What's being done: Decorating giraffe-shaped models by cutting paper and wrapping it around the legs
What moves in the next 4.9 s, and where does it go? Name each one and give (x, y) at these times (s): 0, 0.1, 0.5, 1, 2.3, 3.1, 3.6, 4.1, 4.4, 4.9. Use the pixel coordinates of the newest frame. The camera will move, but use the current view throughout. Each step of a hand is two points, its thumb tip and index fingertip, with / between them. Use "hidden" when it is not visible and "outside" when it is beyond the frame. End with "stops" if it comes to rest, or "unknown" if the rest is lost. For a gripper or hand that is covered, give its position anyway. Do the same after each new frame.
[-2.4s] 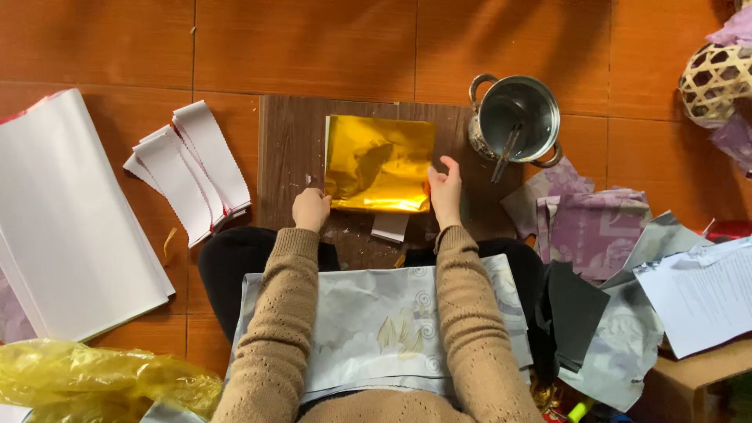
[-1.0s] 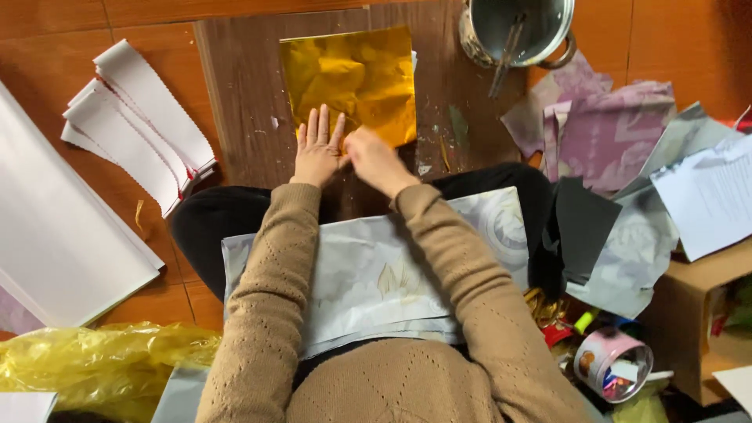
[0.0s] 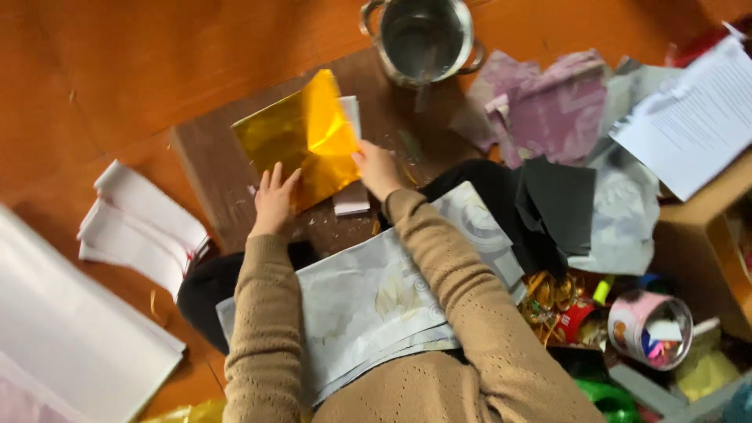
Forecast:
gold foil sheet: (298, 141) (294, 139) (323, 181) (286, 129) (227, 104) (229, 111) (264, 125) (305, 146) (308, 150) (300, 152)
gold-handled scissors: hidden hidden hidden hidden (635, 278) (309, 229) (312, 214) (329, 205) (325, 198) (317, 188)
left hand: (294, 203)/(298, 171) (293, 182)/(273, 152) (279, 188)/(281, 172) (252, 162)/(253, 155) (219, 162)/(216, 160) (212, 161)/(210, 160) (239, 166)/(237, 164) (280, 173)/(278, 172) (283, 174)/(279, 174) (276, 176)/(278, 182)
right hand: (353, 155)/(353, 147) (341, 148)/(336, 140) (389, 158)/(381, 157) (539, 284)/(532, 284) (611, 316)/(612, 268) (295, 244)/(296, 216) (302, 222)/(310, 232) (320, 192)/(320, 206) (311, 188)/(316, 206) (304, 177)/(311, 199)

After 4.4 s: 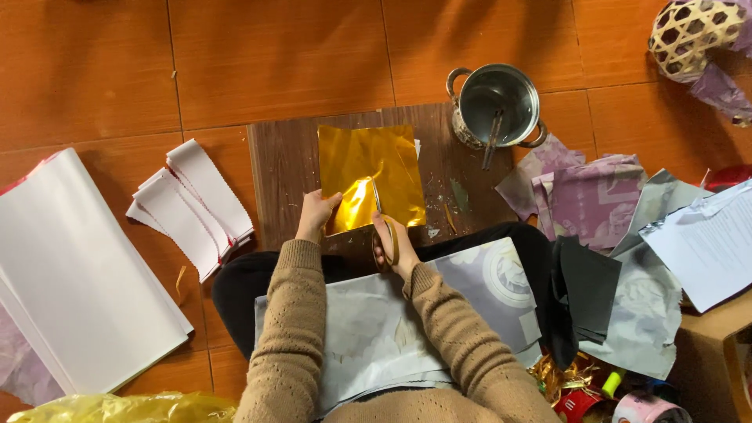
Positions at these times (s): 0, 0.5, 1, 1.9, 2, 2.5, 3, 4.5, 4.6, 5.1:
gold foil sheet: (371, 177) (361, 177) (363, 178) (355, 174) (352, 174) (375, 179) (370, 173) (722, 369) outside outside
gold-handled scissors: (382, 223) (378, 213) (373, 209) (369, 175) (368, 171) (411, 187) (396, 181) (434, 184) stops
left hand: (344, 192)/(339, 191) (335, 192)/(333, 198) (334, 190)/(332, 199) (334, 187)/(334, 196) (332, 185)/(332, 194) (367, 191)/(368, 197) (372, 195)/(361, 193) (372, 191)/(371, 183) (375, 192)/(375, 188) (366, 193)/(367, 187)
right hand: (374, 211)/(370, 228) (373, 200)/(366, 221) (362, 191)/(356, 212) (357, 160)/(356, 172) (355, 161)/(356, 171) (403, 195)/(416, 178) (391, 190)/(402, 176) (698, 420)/(696, 414) outside (559, 277)/(568, 263)

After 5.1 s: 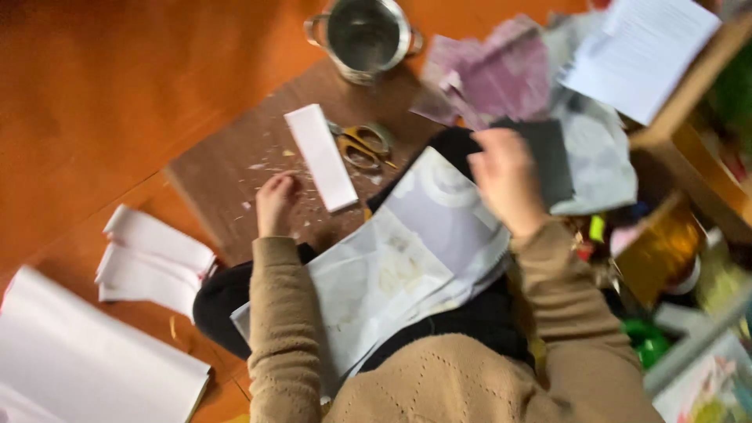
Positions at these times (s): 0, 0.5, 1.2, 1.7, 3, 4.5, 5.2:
gold-handled scissors: (353, 142) (353, 142) (357, 137) (370, 121) (371, 129) stops
stack of white paper strips: (321, 157) (325, 156) (321, 157) (322, 155) (327, 212) (427, 269) (357, 246)
left hand: (294, 177)/(292, 172) (328, 186)/(321, 185) (336, 206)/(333, 195) (331, 204)/(332, 195) (159, 277)/(97, 264) (336, 243)/(325, 229) (284, 184)/(279, 187)
right hand: (477, 159)/(476, 143) (341, 189)/(342, 168) (360, 164)/(362, 152) (356, 162)/(357, 142) (334, 189)/(328, 182) (529, 209)/(530, 205) (457, 112)/(456, 98)

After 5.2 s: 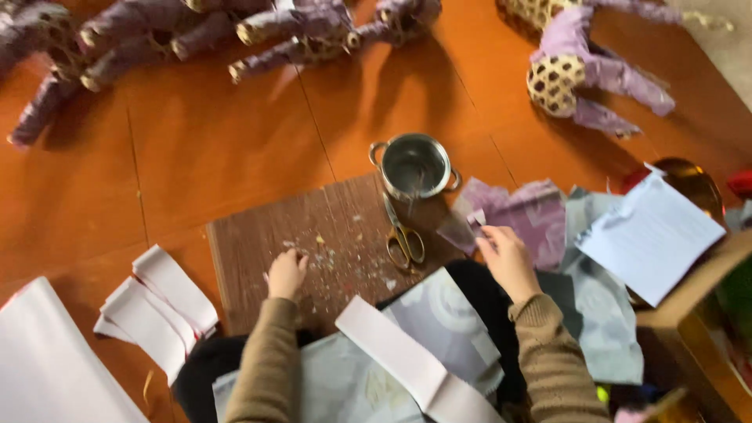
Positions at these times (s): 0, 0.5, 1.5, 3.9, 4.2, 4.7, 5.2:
black paper sheet: hidden hidden hidden (535, 308) (538, 331) (369, 379) (338, 360)
bamboo giraffe model wrapped in purple paper: (569, 38) (569, 38) (560, 33) (196, 204) stops
left hand: (307, 260)/(301, 261) (301, 259)/(298, 271) (293, 265)/(292, 277) outside outside (357, 366)/(354, 353) (287, 373)/(284, 368)
right hand: (480, 243)/(481, 231) (510, 143)/(515, 141) (599, 112)/(618, 96) (505, 327)/(513, 321) (550, 324)/(553, 332) (377, 354)/(375, 322) (374, 315)/(379, 314)

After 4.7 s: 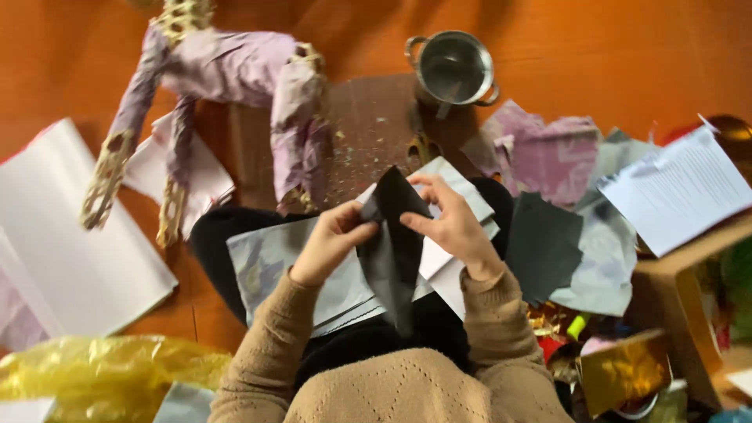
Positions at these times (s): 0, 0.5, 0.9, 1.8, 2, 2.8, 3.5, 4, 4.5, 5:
black paper sheet: (391, 241) (359, 229) (366, 234) (285, 197) (284, 193) (279, 171) (309, 197) (317, 190) (311, 189) (302, 192)
left hand: (381, 230)/(380, 218) (311, 233)/(309, 229) (381, 262)/(357, 206) (263, 192)/(283, 189) (264, 188)/(284, 184) (295, 177)/(278, 170) (311, 159)/(296, 150) (321, 161)/(302, 145) stops
right hand: (403, 219)/(406, 191) (403, 192)/(407, 193) (363, 215)/(361, 188) (321, 187)/(322, 155) (322, 216)/(323, 152) (302, 159)/(309, 157) (293, 161)/(307, 144) (342, 216)/(345, 193) (312, 185)/(320, 191) (310, 174)/(318, 168)

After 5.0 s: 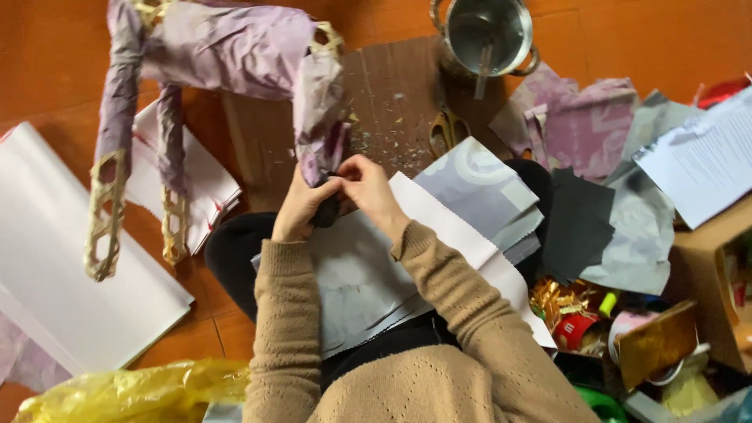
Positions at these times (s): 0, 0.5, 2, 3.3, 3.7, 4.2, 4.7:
red paper strip with white back: hidden hidden (569, 57) (409, 163) (363, 170) (366, 180) (390, 169)
left hand: (350, 171)/(326, 152) (342, 174)/(323, 165) (338, 177)/(322, 162) (321, 155)/(325, 151) (253, 173)/(292, 168) (307, 173)/(310, 177) (306, 175)/(310, 180)
right hand: (332, 179)/(338, 171) (367, 190)/(354, 176) (582, 6)/(584, 11) (354, 170)/(337, 150) (330, 197)/(309, 182) (363, 195)/(359, 222) (360, 186)/(363, 185)

